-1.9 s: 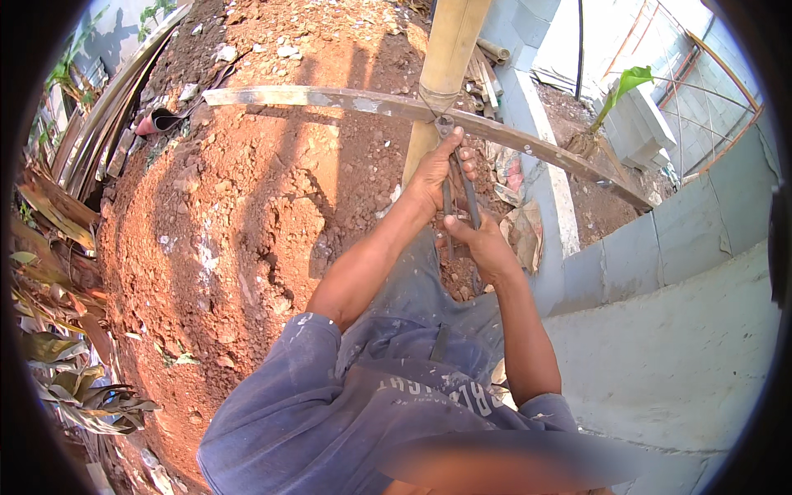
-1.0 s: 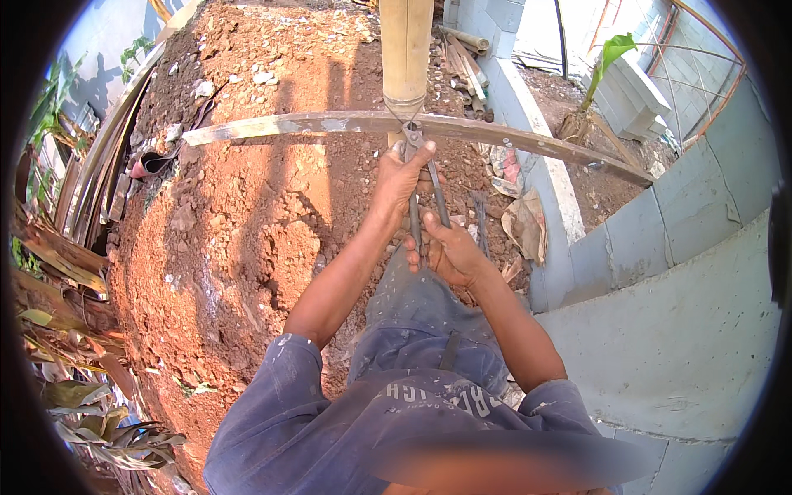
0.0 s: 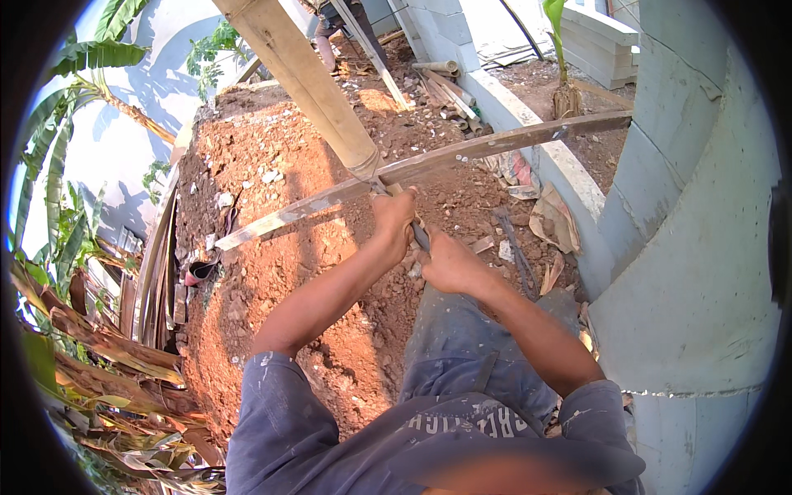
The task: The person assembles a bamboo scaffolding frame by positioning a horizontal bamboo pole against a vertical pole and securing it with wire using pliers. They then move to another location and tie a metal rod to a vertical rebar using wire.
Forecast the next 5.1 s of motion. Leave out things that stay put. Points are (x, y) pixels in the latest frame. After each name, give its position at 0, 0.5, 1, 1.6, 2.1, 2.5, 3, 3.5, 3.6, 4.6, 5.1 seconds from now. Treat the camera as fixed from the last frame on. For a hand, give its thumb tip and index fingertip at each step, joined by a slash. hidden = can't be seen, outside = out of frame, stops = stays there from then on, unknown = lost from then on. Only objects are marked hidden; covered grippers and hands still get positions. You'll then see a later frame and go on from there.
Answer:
long metal pincer pliers: (406, 217) (386, 241) (373, 232) (347, 208) (429, 208) (403, 227) (408, 225) (405, 233) (407, 232) (419, 228) (406, 233)
left hand: (413, 189)/(407, 197) (391, 193)/(390, 202) (386, 187)/(387, 196) (328, 175)/(340, 175) (400, 170)/(410, 175) (386, 186)/(402, 186) (391, 196)/(406, 192) (391, 203)/(410, 204) (391, 200)/(411, 202) (408, 190)/(411, 197) (393, 202)/(403, 210)
right hand: (422, 255)/(432, 238) (393, 249)/(381, 262) (368, 235)/(349, 239) (334, 181)/(325, 187) (426, 212)/(419, 210) (414, 239)/(397, 250) (432, 230)/(411, 243) (428, 238)/(404, 252) (429, 236)/(406, 250) (434, 250)/(414, 251) (408, 252)/(409, 261)

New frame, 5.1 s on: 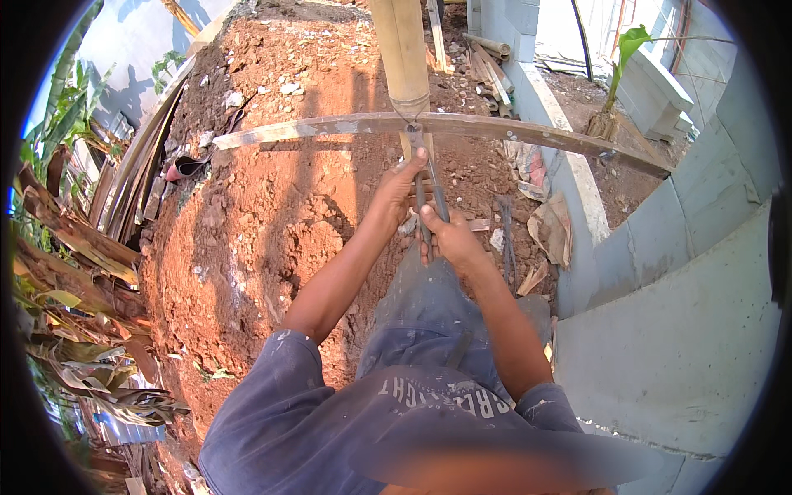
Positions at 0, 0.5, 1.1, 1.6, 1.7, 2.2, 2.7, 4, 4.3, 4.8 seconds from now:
long metal pincer pliers: (427, 186) (440, 175) (461, 159) (437, 209) (449, 232) (477, 323) (552, 229) (524, 321) (525, 322) (573, 351)
left hand: (426, 150)/(428, 161) (428, 148)/(417, 150) (431, 143)/(442, 135) (395, 112)/(372, 102) (415, 126)/(388, 112) (423, 133)/(388, 109) (333, 92)/(317, 106) (298, 124)/(290, 118) (301, 134)/(294, 111) (328, 70)/(318, 74)
right hand: (424, 205)/(419, 215) (444, 204)/(462, 191) (475, 193)/(496, 170) (446, 234)/(465, 204) (449, 256)/(457, 239) (482, 302)/(477, 309) (530, 228)/(535, 230) (524, 312)/(513, 315) (525, 312)/(514, 314) (573, 345)/(562, 342)

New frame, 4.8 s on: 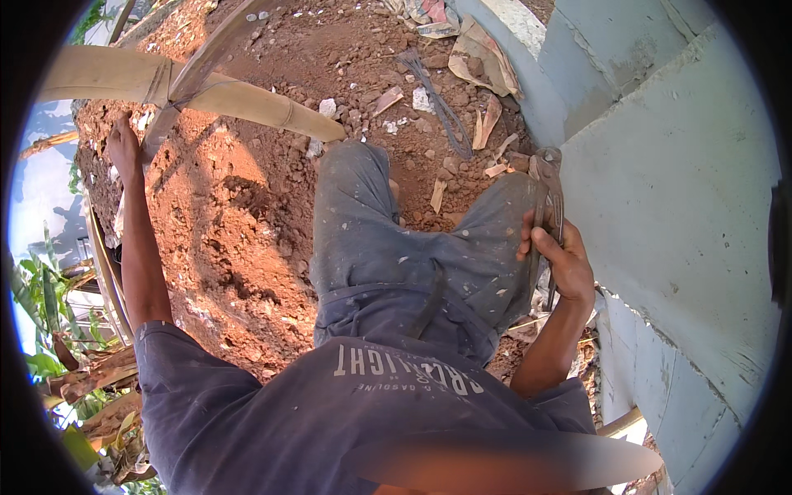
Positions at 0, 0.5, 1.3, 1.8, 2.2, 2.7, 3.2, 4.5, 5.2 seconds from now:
long metal pincer pliers: (547, 223) hidden hidden hidden hidden (449, 169) (429, 252) hidden hidden
folded bundle of tie wire: (438, 105) (438, 105) (440, 99) (432, 102) (438, 96) (421, 129) (354, 222) hidden (83, 339)
left hand: (122, 114)/(127, 118) (155, 112)/(160, 121) (142, 113)/(155, 123) (135, 115)/(146, 126) (138, 107)/(148, 122) (157, 104)/(167, 120) (145, 121)/(152, 121) unknown
right hand: (541, 217)/(527, 212) (440, 128)/(446, 128) (461, 149)/(470, 140) (436, 148)/(442, 148) (445, 128)/(446, 128) (420, 135)/(419, 140) (360, 241)/(379, 250) unknown

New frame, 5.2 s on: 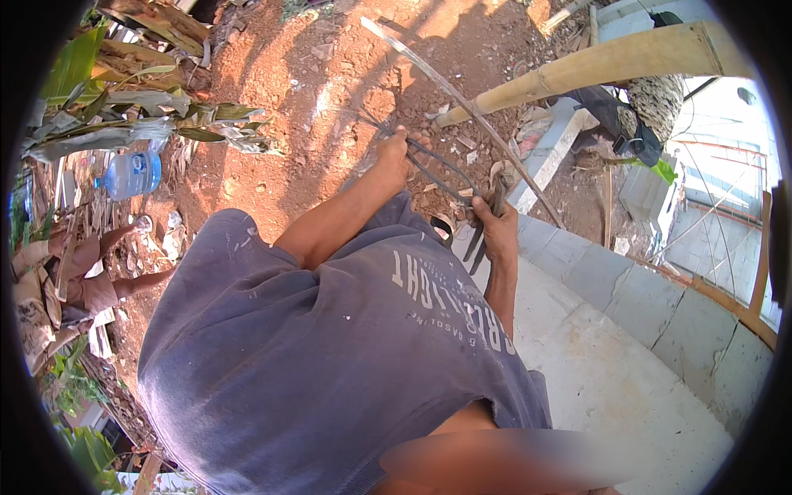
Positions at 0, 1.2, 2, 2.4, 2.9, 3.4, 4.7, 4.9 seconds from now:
long metal pincer pliers: (486, 225) (486, 223) (476, 247) (476, 264) (479, 264) (518, 278) (526, 293) (518, 293)
folded bundle of tie wire: (423, 161) (425, 177) (410, 169) (414, 165) (419, 174) (434, 148) (438, 148) (431, 149)
left hand: (402, 127)/(416, 134) (393, 136)/(404, 143) (399, 133)/(409, 135) (404, 135)/(411, 140) (404, 143)/(411, 147) (421, 111)/(425, 117) (420, 104)/(425, 112) (422, 119)/(424, 120)
right hand: (475, 200)/(475, 200) (477, 219)/(481, 221) (464, 238)/(462, 240) (478, 244)/(473, 241) (482, 245)/(475, 241) (532, 260)/(527, 259) (539, 273)/(532, 275) (530, 273)/(524, 277)

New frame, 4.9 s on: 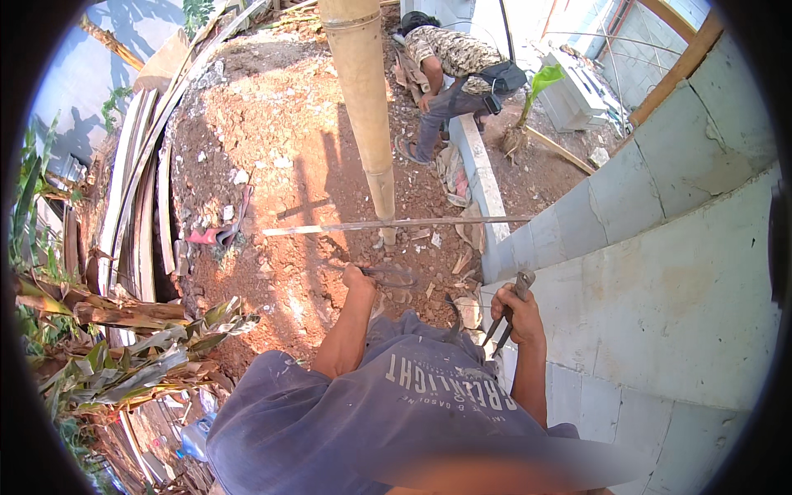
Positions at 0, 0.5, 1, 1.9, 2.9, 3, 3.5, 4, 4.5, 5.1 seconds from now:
long metal pincer pliers: (509, 312) (584, 344) (542, 316) (488, 397) (567, 317) (567, 313) (568, 314) (544, 317) (532, 311) (507, 355)
folded bundle of tie wire: (379, 275) (309, 270) (395, 278) (406, 324) (425, 307) (440, 326) (468, 331) (457, 333) (432, 329) (463, 352)
single thin wire strand: hidden (546, 299) (496, 294) hidden (536, 307) (538, 304) (538, 308) (518, 314) hidden hidden
left hand: (353, 263)/(355, 262) (273, 260)/(278, 260) (373, 265)/(379, 265) (408, 308)/(409, 313) (425, 301)/(433, 304) (436, 313)/(442, 313) (449, 327)/(453, 325) (430, 329)/(437, 326) (411, 327)/(420, 323) (444, 343)/(450, 345)
right hand: (502, 290)/(501, 297) (601, 318)/(594, 333) (534, 289)/(537, 296) (483, 398)/(485, 402) (554, 302)/(555, 315) (554, 297)/(555, 310) (554, 298)/(558, 310) (532, 309)/(539, 318) (519, 316)/(523, 319) (500, 363)/(507, 352)

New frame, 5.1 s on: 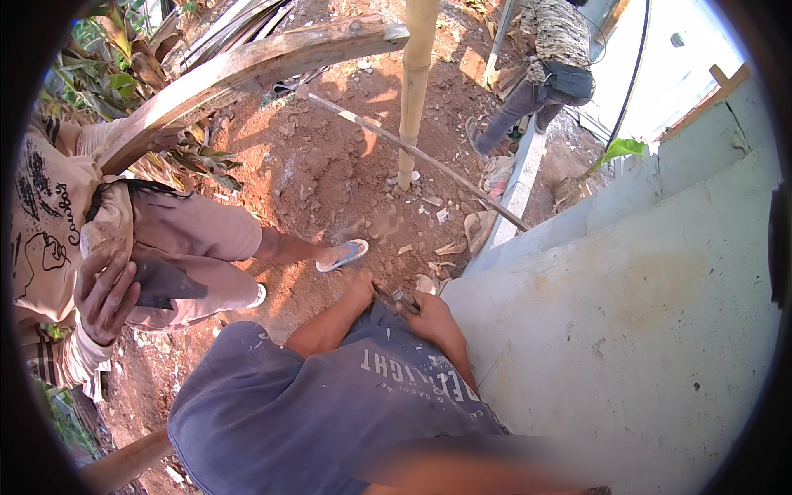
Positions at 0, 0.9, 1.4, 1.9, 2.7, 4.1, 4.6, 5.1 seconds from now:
long metal pincer pliers: (411, 307) (428, 314) (422, 291) (444, 281) (457, 294) (380, 287) (398, 274) (351, 274)
folded bundle of tie wire: (384, 295) (405, 325) (388, 298) (391, 276) (279, 246) (308, 167) (311, 139) (288, 132)
single thin wire strand: hidden hidden hidden hidden hidden (360, 259) (377, 256) hidden
right hand: (399, 307)/(414, 307) (397, 306)/(409, 300) (408, 296)/(422, 286) (428, 289)/(435, 280) (438, 295)/(446, 310) (367, 276)/(370, 276) (378, 268)/(387, 262) (341, 279)/(348, 265)

